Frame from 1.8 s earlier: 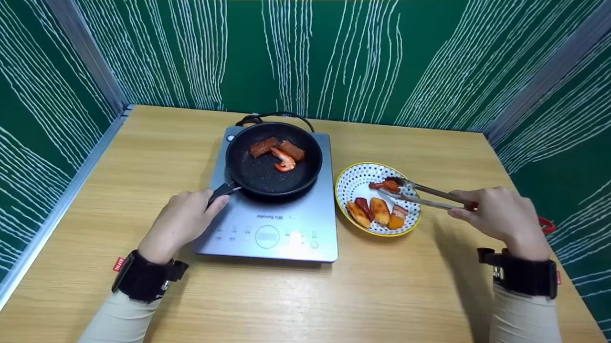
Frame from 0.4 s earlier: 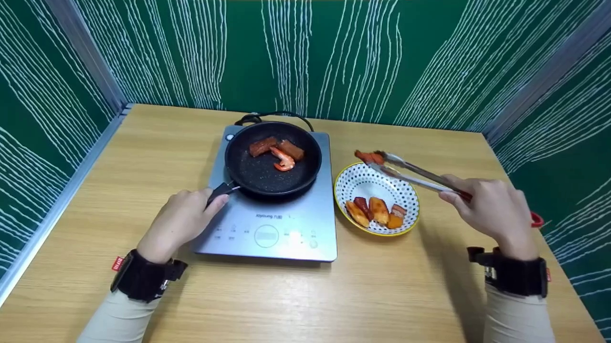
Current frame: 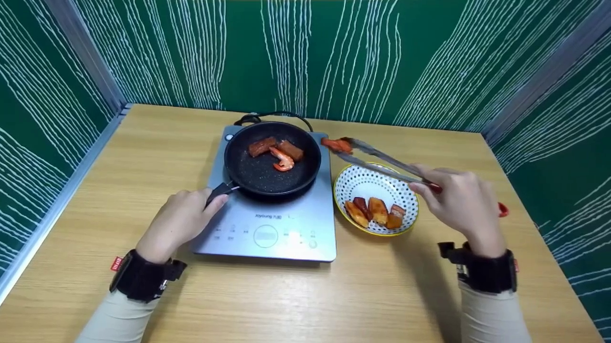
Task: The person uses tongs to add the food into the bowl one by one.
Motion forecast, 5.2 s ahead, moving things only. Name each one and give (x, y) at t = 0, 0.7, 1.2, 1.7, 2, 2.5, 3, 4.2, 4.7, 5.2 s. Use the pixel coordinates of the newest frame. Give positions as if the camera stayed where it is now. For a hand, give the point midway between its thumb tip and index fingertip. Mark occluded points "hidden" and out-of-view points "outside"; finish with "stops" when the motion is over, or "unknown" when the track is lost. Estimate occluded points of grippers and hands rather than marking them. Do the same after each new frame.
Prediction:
metal tongs with red handle: (401, 171) (337, 165) (319, 161) (316, 161) (321, 162) (323, 163) (342, 164) (433, 223) (416, 210) (412, 203)
red-orange chicken drumstick: (337, 145) (274, 154) (261, 158) stops
dark red sausage: (361, 206) (361, 206) (361, 206) (361, 206) (361, 206) (361, 206) (361, 206) (361, 206) (357, 197) (355, 191)
right hand: (422, 175) (353, 167) (333, 159) (332, 161) (338, 163) (340, 164) (359, 166) (444, 225) (432, 214) (427, 207)

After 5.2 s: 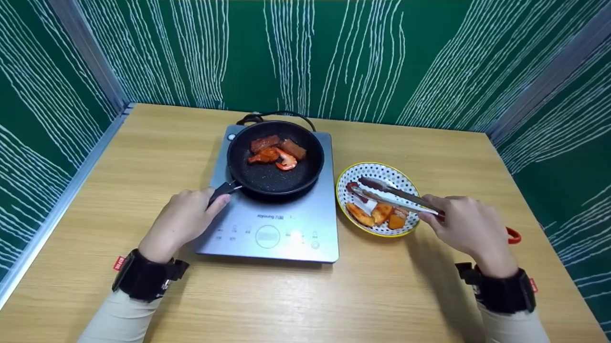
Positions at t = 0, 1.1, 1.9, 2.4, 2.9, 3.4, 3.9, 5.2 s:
metal tongs with red handle: (415, 204) (416, 204) (423, 201) (417, 193) (392, 183) (340, 176) (312, 172) (312, 175)
dark red sausage: (358, 191) (361, 187) (364, 181) (358, 169) (324, 158) (275, 156) (256, 163) (256, 167)
right hand: (431, 208) (432, 210) (440, 206) (440, 200) (414, 188) (357, 178) (332, 170) (330, 174)

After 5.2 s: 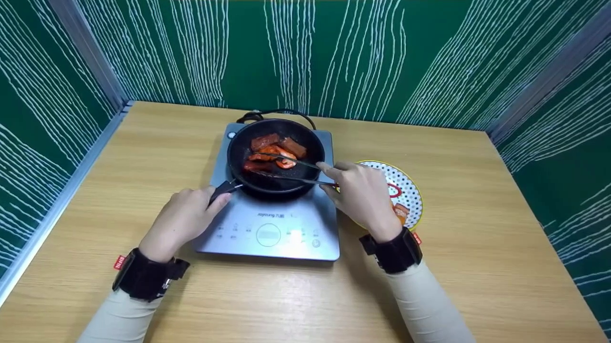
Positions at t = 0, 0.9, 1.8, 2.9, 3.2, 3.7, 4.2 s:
metal tongs with red handle: (313, 173) (336, 165) (416, 204) (415, 212) (414, 207) (419, 197) (406, 181)
golden chicken wing: (361, 213) (361, 213) (361, 213) (359, 201) (361, 195) (363, 181) (344, 162)
right hand: (331, 173) (354, 168) (430, 206) (433, 216) (435, 211) (439, 201) (428, 185)

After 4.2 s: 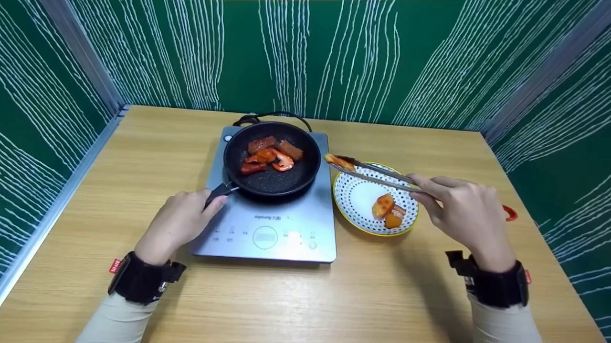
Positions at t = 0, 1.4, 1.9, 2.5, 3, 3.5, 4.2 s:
metal tongs with red handle: (401, 182) (323, 174) (310, 176) (314, 178) (330, 174) (363, 170) (382, 178)
golden chicken wing: (339, 163) (268, 169) (259, 175) stops
right hand: (422, 185) (342, 171) (328, 174) (333, 176) (347, 174) (378, 170) (398, 179)

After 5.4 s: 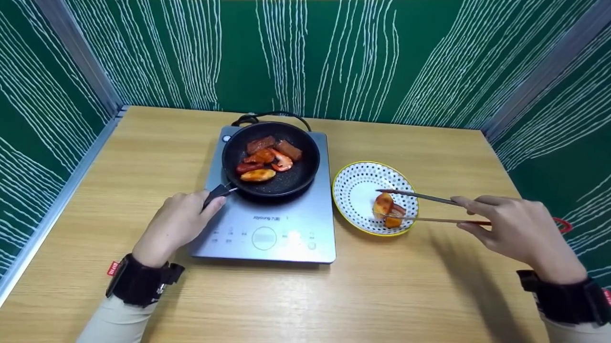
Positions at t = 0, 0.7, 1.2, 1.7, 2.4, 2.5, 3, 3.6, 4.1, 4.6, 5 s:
metal tongs with red handle: (453, 212) (451, 206) (448, 207) (446, 206) (438, 203) (438, 202) (425, 191) (349, 175) (330, 175) (334, 177) (372, 174)
golden chicken wing: (383, 205) (378, 200) (377, 195) (379, 190) (373, 184) (371, 183) (348, 167) (278, 180) (265, 183) stops
right hand: (467, 212) (466, 208) (462, 212) (463, 210) (457, 205) (457, 205) (441, 190) (369, 172) (348, 171) (351, 174) (386, 174)

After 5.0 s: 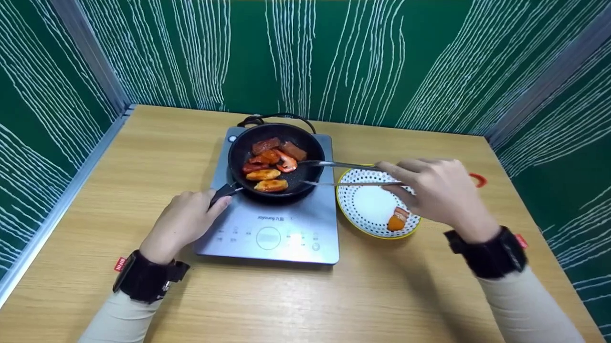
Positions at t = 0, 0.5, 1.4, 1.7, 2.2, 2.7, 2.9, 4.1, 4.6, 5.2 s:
metal tongs with red handle: (377, 176) (438, 199) (472, 225) (468, 225) (447, 218) (447, 219) (447, 220) (445, 207) (369, 171) (341, 171)
small orange food chunk: (395, 223) (395, 223) (395, 223) (395, 221) (377, 209) (377, 208) (377, 209) (372, 188) (299, 166) (288, 171)
right hand: (391, 177) (448, 199) (480, 227) (477, 228) (457, 221) (456, 223) (457, 223) (460, 209) (382, 172) (361, 171)

